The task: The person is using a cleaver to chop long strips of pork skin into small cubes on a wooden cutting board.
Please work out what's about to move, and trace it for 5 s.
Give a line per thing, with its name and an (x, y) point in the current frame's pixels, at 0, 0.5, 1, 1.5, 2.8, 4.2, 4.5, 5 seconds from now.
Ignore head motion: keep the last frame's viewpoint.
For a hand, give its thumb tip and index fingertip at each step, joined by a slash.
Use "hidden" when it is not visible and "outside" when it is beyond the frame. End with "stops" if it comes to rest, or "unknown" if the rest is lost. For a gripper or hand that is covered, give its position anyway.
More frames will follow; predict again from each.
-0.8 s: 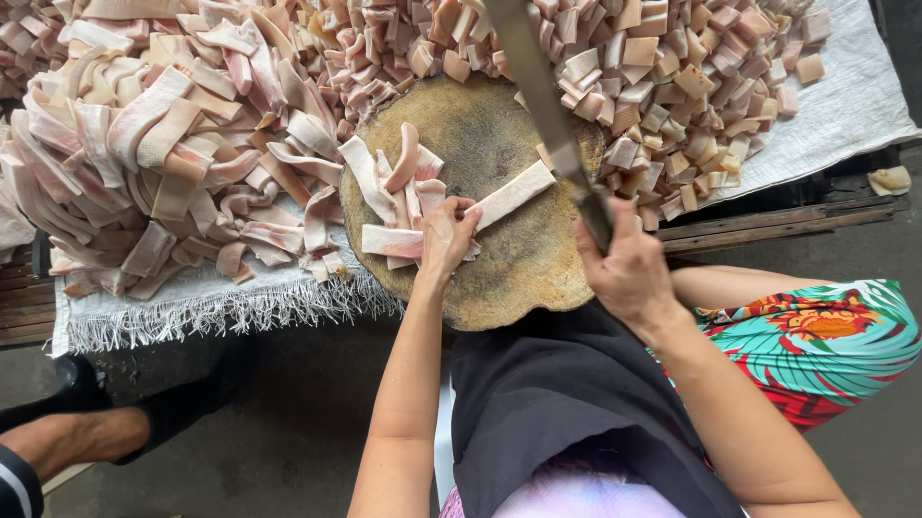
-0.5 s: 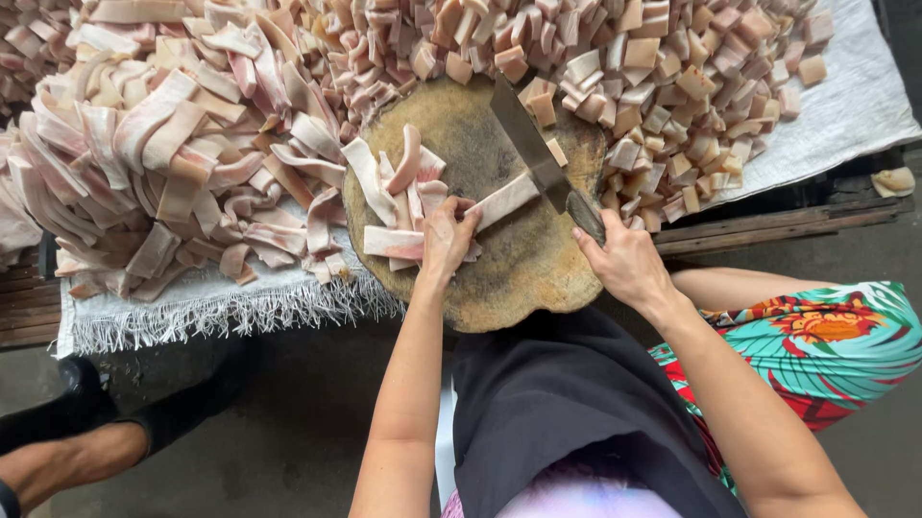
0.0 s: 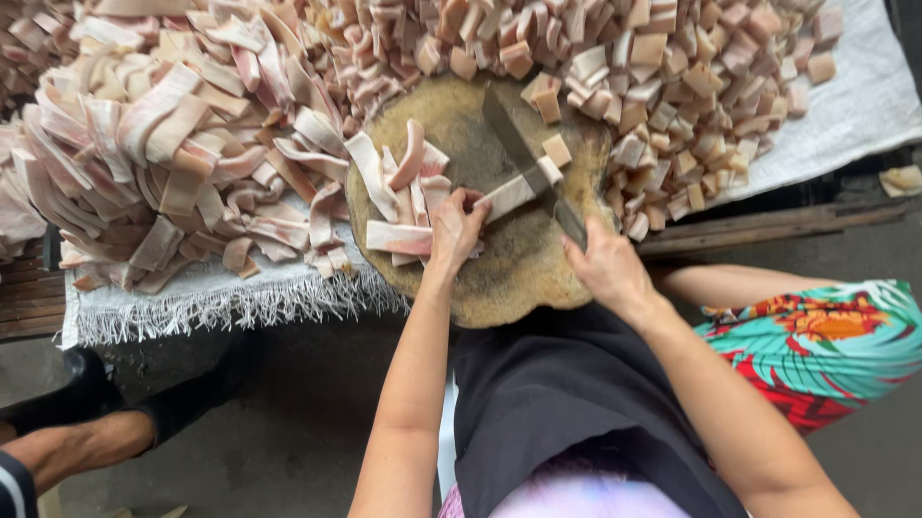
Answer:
steel cleaver: (530, 165) (519, 167) (516, 125) (532, 146) (567, 177) (519, 174) (557, 113) (525, 151)
pale pork skin strip: (435, 194) (435, 194) (435, 194) (430, 200) (482, 163) (503, 186) stops
left hand: (484, 199)/(478, 196) (498, 195)/(493, 193) (497, 194)/(492, 188) (451, 192)/(453, 172) (444, 177)/(438, 164) (479, 195)/(475, 189) (495, 191)/(492, 185) (495, 185)/(493, 181)
right hand: (562, 237)/(583, 225) (550, 239)/(574, 230) (557, 240)/(578, 230) (575, 245)/(592, 235) (601, 255)/(618, 250) (558, 249)/(579, 243) (587, 220)/(607, 204) (565, 230)/(583, 220)

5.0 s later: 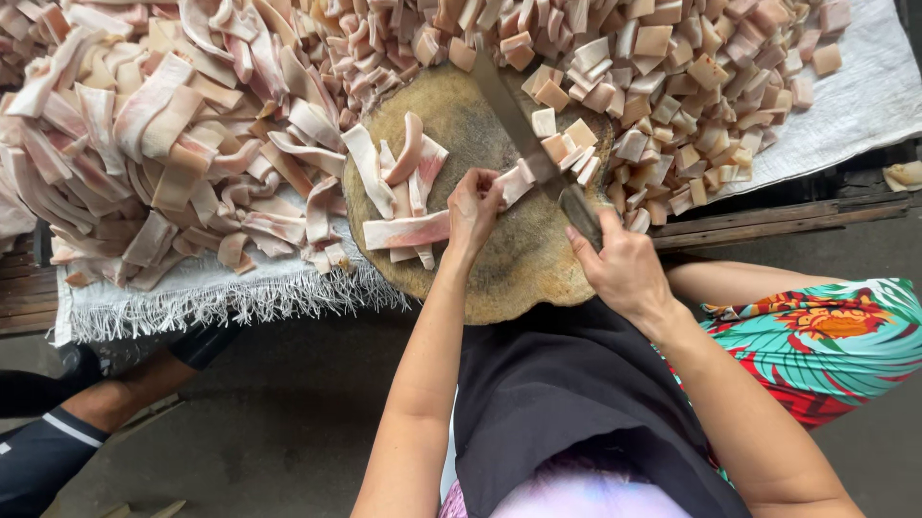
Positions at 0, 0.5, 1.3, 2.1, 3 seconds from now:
steel cleaver: (530, 148) (523, 163) (595, 142) (596, 155) (561, 153)
pink-streaked pork skin strip: (412, 230) (412, 230) (437, 225) (526, 186) (510, 201)
left hand: (498, 182)/(496, 177) (499, 184)/(491, 181) (428, 242)/(405, 233) (497, 196)/(484, 186) (471, 222)/(467, 213)
right hand: (570, 230)/(588, 220) (561, 239)/(579, 240) (643, 186)/(662, 166) (622, 242)/(646, 228) (603, 241)/(617, 232)

